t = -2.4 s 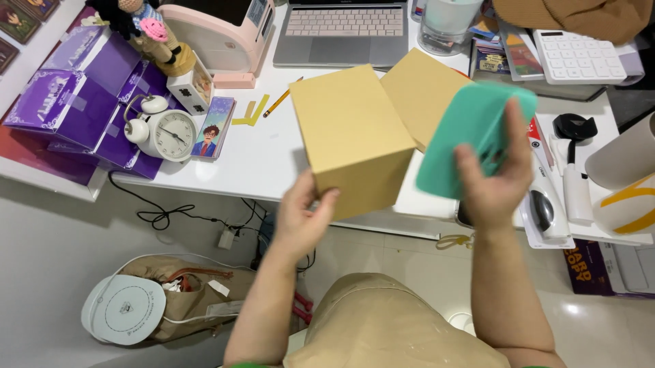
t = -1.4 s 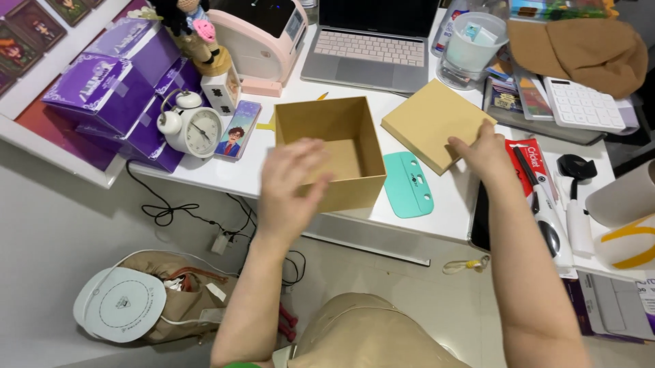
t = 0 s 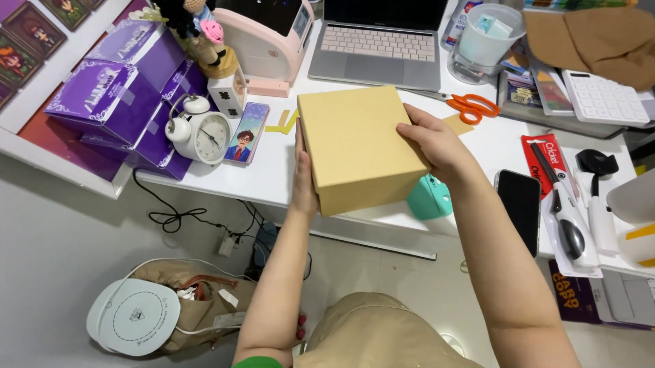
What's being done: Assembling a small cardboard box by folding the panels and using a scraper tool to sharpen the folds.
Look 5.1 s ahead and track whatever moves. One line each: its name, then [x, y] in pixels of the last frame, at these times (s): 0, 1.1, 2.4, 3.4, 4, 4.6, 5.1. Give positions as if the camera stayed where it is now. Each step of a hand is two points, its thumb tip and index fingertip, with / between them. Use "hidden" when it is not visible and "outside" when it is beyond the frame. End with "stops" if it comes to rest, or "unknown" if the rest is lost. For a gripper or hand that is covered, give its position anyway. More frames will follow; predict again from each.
tan cardboard box base: [363, 169] [361, 170] [367, 195] [362, 195] [383, 209] [426, 257] [501, 325]
tan cardboard box lid: [360, 138] [360, 143] [365, 151] [361, 175] [385, 201] [415, 313] outside
left hand: [300, 148]/[300, 114] [299, 134]/[301, 117] [303, 137]/[313, 135] [291, 192]/[278, 165] [317, 214]/[337, 179] [362, 297]/[364, 198] [428, 345]/[442, 255]
right hand: [396, 126]/[401, 105] [394, 187]/[424, 129] [434, 194]/[427, 149] [431, 179]/[428, 145] [454, 219]/[422, 205] [457, 354]/[477, 298] outside/[609, 348]

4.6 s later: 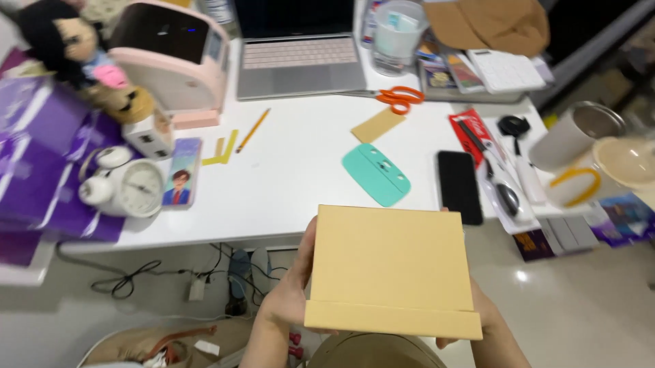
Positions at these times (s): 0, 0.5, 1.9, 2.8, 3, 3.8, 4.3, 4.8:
tan cardboard box base: [391, 261] [475, 310] outside outside outside [492, 300] [299, 194] [293, 158]
tan cardboard box lid: [393, 320] outside outside outside outside [498, 366] [268, 172] [304, 196]
left hand: [336, 324]/[315, 222] [412, 349]/[404, 258] outside outside/[521, 339] outside/[519, 336] outside/[425, 289] [306, 238]/[222, 206] [278, 224]/[238, 205]
right hand: [442, 342]/[447, 284] outside/[565, 302] outside outside outside outside/[560, 319] [375, 266]/[394, 203] [354, 194]/[352, 175]

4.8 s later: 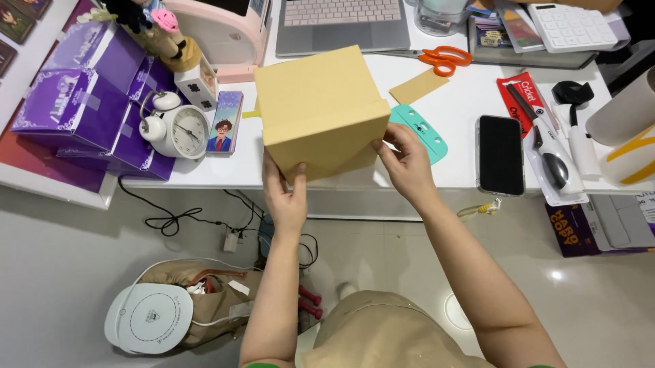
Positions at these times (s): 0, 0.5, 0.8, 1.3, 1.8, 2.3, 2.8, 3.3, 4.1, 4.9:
tan cardboard box base: [319, 102] [342, 114] stops
tan cardboard box lid: [327, 141] [339, 151] [344, 157] [383, 203] [422, 228] [444, 242] [449, 250] [448, 254] [440, 261] [432, 259]
left hand: [301, 167]/[266, 145] [305, 176]/[277, 150] [309, 182]/[282, 157] [316, 243]/[295, 188] [375, 226]/[360, 261] [388, 227]/[371, 259] [393, 235]/[379, 262] [392, 236]/[378, 263] [386, 234]/[393, 219] [382, 231]/[390, 234]
right hand: [376, 142]/[377, 123] [399, 145]/[395, 127] [401, 171]/[403, 130] [444, 186]/[442, 146] [498, 230]/[477, 223] [518, 213]/[524, 192] [518, 226]/[525, 224] [524, 231]/[527, 229] [492, 223]/[500, 222] [484, 214]/[472, 218]

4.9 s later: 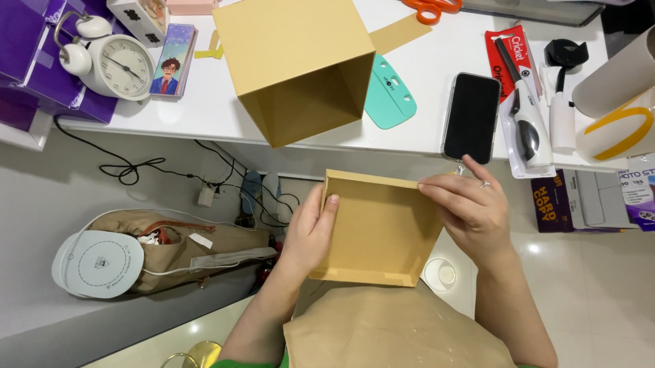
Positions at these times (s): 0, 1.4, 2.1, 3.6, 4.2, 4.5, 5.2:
tan cardboard box lid: [377, 229] [369, 198] [385, 191] [397, 180] [384, 185] [380, 189] [390, 197]
teal plastic scraper: [388, 93] [384, 92] [473, 143] [452, 141] [420, 163] [425, 158] [526, 139]
left hand: [330, 196]/[341, 200] [332, 195]/[325, 189] [346, 208]/[346, 196] [361, 189]/[366, 183] [359, 192]/[362, 184] [364, 194]/[368, 185] [355, 187]/[344, 169]
right hand: [436, 186]/[422, 189] [380, 102]/[402, 73] [471, 163]/[498, 106] [443, 161]/[477, 108] [415, 186]/[448, 130] [418, 179]/[454, 126] [506, 159]/[575, 116]

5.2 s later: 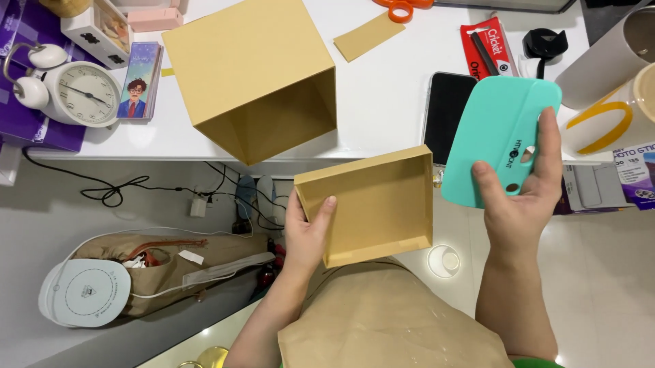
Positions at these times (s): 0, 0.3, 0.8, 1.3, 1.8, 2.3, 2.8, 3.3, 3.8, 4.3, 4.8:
tan cardboard box lid: [368, 206] [370, 209] [371, 223] [369, 229] [359, 194] [391, 177] [387, 172] [382, 164] [385, 163] stops
teal plastic scraper: [499, 142] [500, 146] [478, 171] [448, 171] [478, 190] [449, 226] [429, 230] [431, 227] [441, 228] [441, 231] [436, 228]
left hand: [332, 199]/[320, 180] [332, 198]/[321, 182] [339, 195]/[340, 184] [341, 202]/[341, 189] [319, 192]/[319, 179] [347, 202]/[340, 183] [345, 197]/[332, 181] [343, 192]/[323, 177] [345, 192]/[324, 176] [351, 192]/[334, 178] [351, 191]/[332, 177]
right hand: [481, 163]/[548, 116] [480, 167]/[549, 123] [473, 195]/[517, 131] [451, 199]/[466, 128] [486, 223]/[519, 155] [438, 244]/[469, 226] [427, 248]/[452, 228] [422, 243]/[454, 216] [430, 245]/[462, 222] [424, 247]/[455, 226] [424, 247]/[453, 221]

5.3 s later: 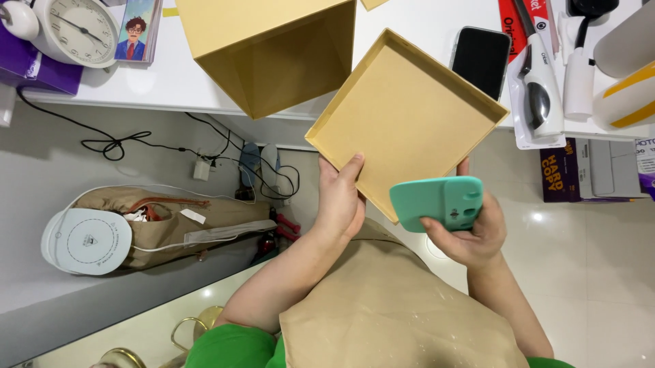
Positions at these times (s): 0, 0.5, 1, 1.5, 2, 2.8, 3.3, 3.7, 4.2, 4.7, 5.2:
tan cardboard box lid: [404, 125] [409, 130] [406, 146] [393, 201] [370, 186] [382, 197] [383, 211] [319, 194] [277, 174] [301, 135] outside
teal plastic scraper: [437, 204] [546, 185] [498, 203] [512, 189] [500, 186] [458, 211] [452, 173] [421, 60] [397, 59] [390, 46] [390, 46]
left hand: [359, 153]/[339, 137] [362, 158]/[350, 141] [359, 172]/[355, 147] [351, 238]/[335, 226] [325, 221]/[334, 241] [381, 263]/[381, 252] [353, 222]/[353, 229] [254, 196]/[254, 206] [210, 191]/[215, 200] [177, 123]/[201, 118] [252, 87]/[146, 22]
right hand: [428, 219]/[462, 192] [518, 211]/[540, 175] [482, 223]/[475, 201] [515, 207]/[495, 204] [489, 206]/[510, 175] [443, 233]/[479, 213] [445, 188]/[472, 162] [414, 65]/[435, 22] [393, 62]/[411, 38] [381, 132]/[381, 48] outside

